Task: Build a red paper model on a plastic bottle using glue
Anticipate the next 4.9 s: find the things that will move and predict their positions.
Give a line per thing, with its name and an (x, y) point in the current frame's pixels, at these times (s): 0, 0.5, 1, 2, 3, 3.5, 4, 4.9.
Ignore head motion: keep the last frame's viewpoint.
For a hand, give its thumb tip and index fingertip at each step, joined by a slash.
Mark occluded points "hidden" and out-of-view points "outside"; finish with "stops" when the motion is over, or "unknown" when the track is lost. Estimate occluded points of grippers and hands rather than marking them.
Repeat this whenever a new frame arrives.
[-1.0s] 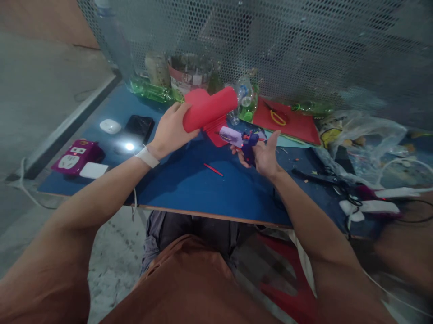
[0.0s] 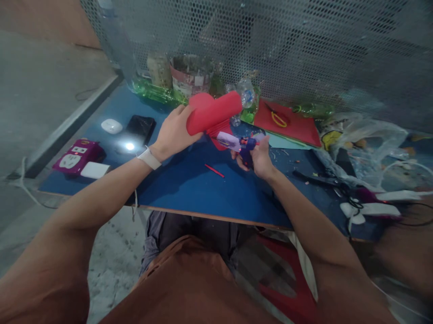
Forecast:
blue and lilac glue gun: (239, 144) (239, 144) (242, 143) (243, 141) (244, 140) (248, 136) (247, 136) (251, 133)
right hand: (272, 134)/(232, 154) (268, 132)/(234, 155) (272, 131)/(236, 153) (275, 130)/(235, 150) (274, 126)/(233, 148) (280, 123)/(239, 143) (276, 122)/(235, 142) (289, 122)/(242, 141)

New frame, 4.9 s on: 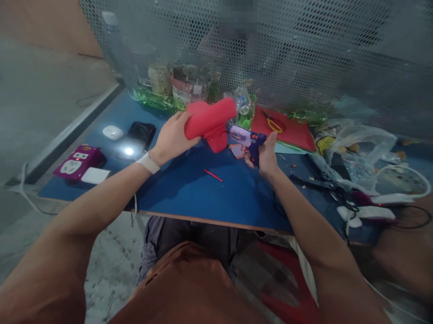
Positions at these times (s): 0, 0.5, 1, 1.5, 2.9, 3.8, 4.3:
plastic bottle with red paper wrap and wings: (214, 116) (215, 116) (217, 117) (218, 117) (228, 122) (232, 125) (233, 125)
blue and lilac glue gun: (248, 140) (258, 137) (265, 144) stops
thin red paper strip: (213, 176) (213, 176) (213, 176) (213, 176) (233, 144) hidden hidden
left hand: (195, 137)/(194, 117) (197, 138)/(196, 118) (197, 138)/(195, 117) (197, 138)/(196, 117) (204, 145)/(204, 121) (206, 148)/(208, 124) (207, 148)/(208, 124)
right hand: (284, 128)/(239, 146) (266, 134)/(253, 147) (221, 170)/(226, 163) (214, 174)/(211, 176) (234, 148)/(241, 146) (233, 146)/(232, 151) (232, 146)/(232, 149)

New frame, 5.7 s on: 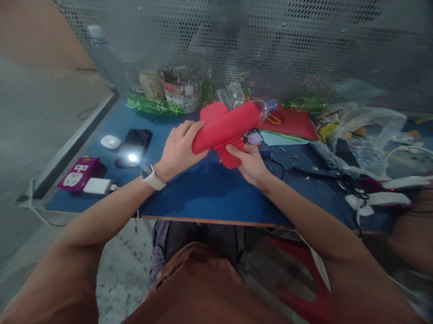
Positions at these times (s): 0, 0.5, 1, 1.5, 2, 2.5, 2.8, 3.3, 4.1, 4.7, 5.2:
plastic bottle with red paper wrap and wings: (231, 125) (234, 127) (230, 129) (224, 136) (223, 135) (221, 130) (219, 132) (221, 131) (185, 97) (191, 97) (181, 87)
left hand: (202, 148)/(205, 124) (210, 152)/(208, 124) (210, 135)/(208, 140) (215, 149)/(213, 137) (216, 155)/(212, 125) (215, 158)/(214, 138) (216, 154)/(213, 139) (216, 156)/(213, 139) (187, 117)/(178, 110) (182, 114)/(172, 108) (192, 119)/(189, 103)
right hand: (225, 144)/(223, 149) (227, 143)/(222, 147) (228, 147)/(228, 152) (225, 150)/(227, 153) (225, 147)/(228, 153) (230, 143)/(239, 147) (228, 144)/(237, 148) (228, 145)/(234, 148) (227, 146)/(230, 133) (241, 137)/(242, 132) (273, 122)/(270, 118)

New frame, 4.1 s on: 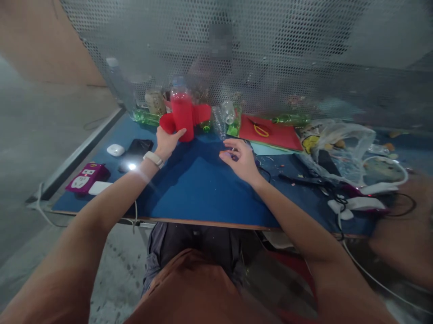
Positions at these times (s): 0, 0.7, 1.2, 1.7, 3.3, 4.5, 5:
yellow and red handled scissors: (258, 129) (258, 129) (258, 128) hidden (224, 151) (212, 162) (212, 161)
large red paper sheet: (271, 134) (271, 134) (271, 134) (271, 134) (202, 112) (213, 105) (205, 83)
left hand: (186, 129)/(178, 124) (181, 127)/(172, 121) (189, 131)/(187, 118) (209, 161)/(213, 162) (201, 144)/(209, 138) (184, 125)/(188, 128) (174, 117)/(179, 116)
right hand: (219, 154)/(222, 144) (232, 147)/(233, 143) (263, 135)/(260, 132) unknown

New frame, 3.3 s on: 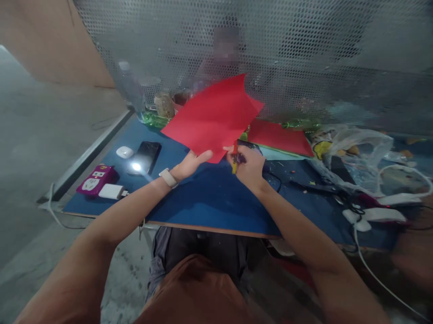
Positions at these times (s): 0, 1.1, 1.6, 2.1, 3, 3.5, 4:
yellow and red handled scissors: (235, 157) (224, 169) (223, 168) (220, 170) (221, 167) stops
large red paper sheet: (213, 117) (227, 108) (220, 86) (221, 91) (222, 100) (220, 103) (218, 104)
left hand: (212, 149)/(218, 143) (194, 130)/(197, 132) (184, 122)/(188, 120) unknown
right hand: (229, 156)/(223, 155) (210, 168)/(228, 173) (212, 165)/(225, 174) (210, 167)/(220, 174) (213, 162)/(221, 177) stops

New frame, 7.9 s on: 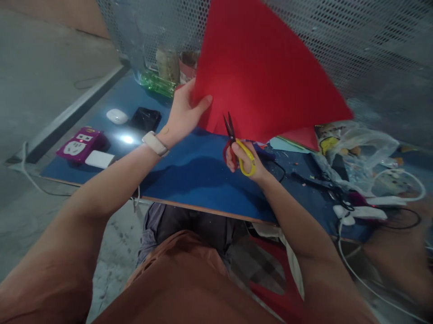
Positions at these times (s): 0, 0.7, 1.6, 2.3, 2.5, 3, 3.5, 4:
yellow and red handled scissors: (235, 144) (232, 143) (234, 141) (236, 141) (239, 144) (238, 150) (245, 140) (241, 142)
large red paper sheet: (260, 76) (251, 72) (261, 81) (253, 84) (246, 101) (251, 89) (267, 91) (239, 103)
left hand: (219, 92)/(212, 86) (213, 101)/(212, 91) (224, 109)/(220, 104) (219, 104)/(213, 105) (219, 86)/(219, 84) (218, 106)/(211, 103) (209, 88)/(204, 104) (235, 126)/(230, 116)
right hand: (229, 140)/(230, 161) (228, 137)/(225, 161) (227, 134)/(226, 161) (230, 134)/(233, 157) (232, 140)/(239, 162) (228, 149)/(245, 170) (234, 138)/(240, 160) (227, 139)/(236, 159)

